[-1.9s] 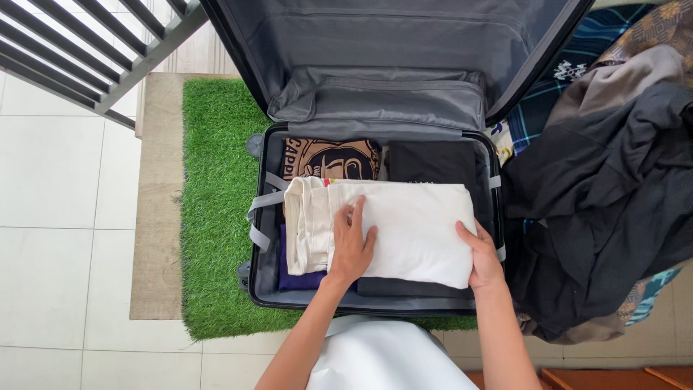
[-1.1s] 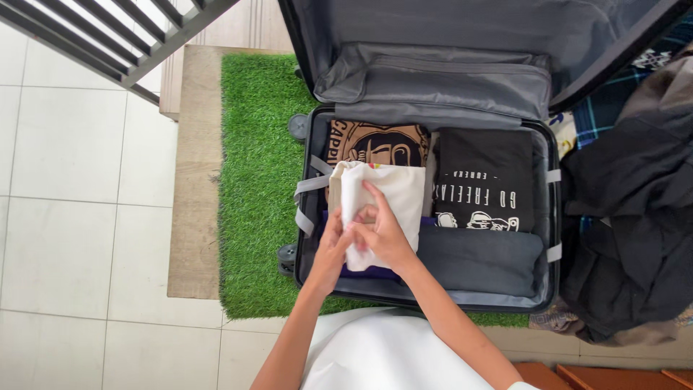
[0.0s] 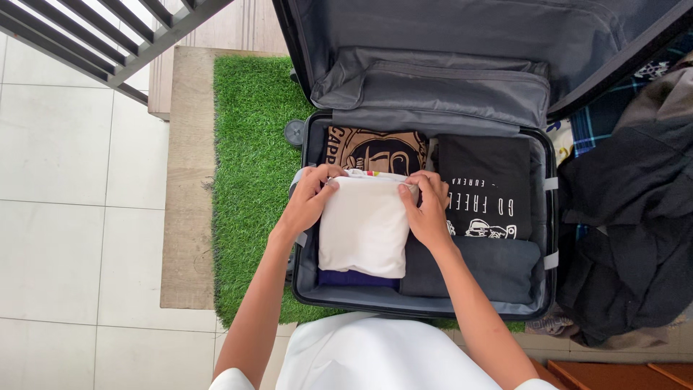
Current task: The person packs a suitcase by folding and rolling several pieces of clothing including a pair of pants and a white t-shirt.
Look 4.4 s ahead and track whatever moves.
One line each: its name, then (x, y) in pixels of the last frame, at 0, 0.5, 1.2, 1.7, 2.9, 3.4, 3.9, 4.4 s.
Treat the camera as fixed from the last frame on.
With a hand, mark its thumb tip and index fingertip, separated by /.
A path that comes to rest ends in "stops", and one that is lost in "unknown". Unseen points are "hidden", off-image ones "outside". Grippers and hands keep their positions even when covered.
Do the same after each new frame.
white folded t-shirt: (364, 224) (366, 219) (363, 216) (362, 221) (361, 219) (374, 223) (387, 236) (376, 180)
left hand: (336, 186)/(337, 177) (336, 185)/(340, 170) (356, 253)/(346, 232) (332, 262)/(337, 256) (385, 280)/(398, 289) (353, 256)/(372, 246) (347, 243)/(348, 215) (339, 153)/(337, 155)
right hand: (399, 188)/(405, 184) (399, 192)/(406, 177) (369, 280)/(375, 251) (395, 274)/(391, 268) (380, 232)/(391, 214) (392, 231)/(396, 204) (466, 235)/(442, 232) (414, 179)/(425, 154)

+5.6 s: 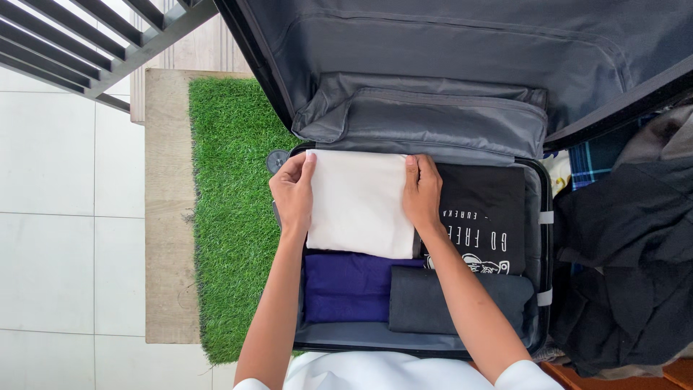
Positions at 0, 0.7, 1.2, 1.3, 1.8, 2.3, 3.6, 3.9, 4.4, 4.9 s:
white folded t-shirt: (361, 203) (364, 202) (366, 204) (366, 204) (366, 203) (366, 201) (362, 203) (363, 200) (370, 217) (370, 217)
left hand: (311, 157)/(315, 156) (352, 199)/(343, 172) (344, 192)/(323, 166) (343, 192)/(322, 166) (337, 192)/(320, 167) (325, 189)/(318, 160) (337, 186)/(327, 158) (327, 180)/(322, 155) (386, 287)/(387, 269) (506, 342)/(512, 328)
right hand: (410, 158)/(408, 164) (370, 210)/(392, 175) (404, 189)/(419, 166) (409, 201)/(418, 190) (405, 197)/(408, 190) (412, 180)/(405, 186) (377, 200)/(404, 167) (396, 187)/(405, 158) (465, 295)/(468, 269) (522, 336)/(520, 325)

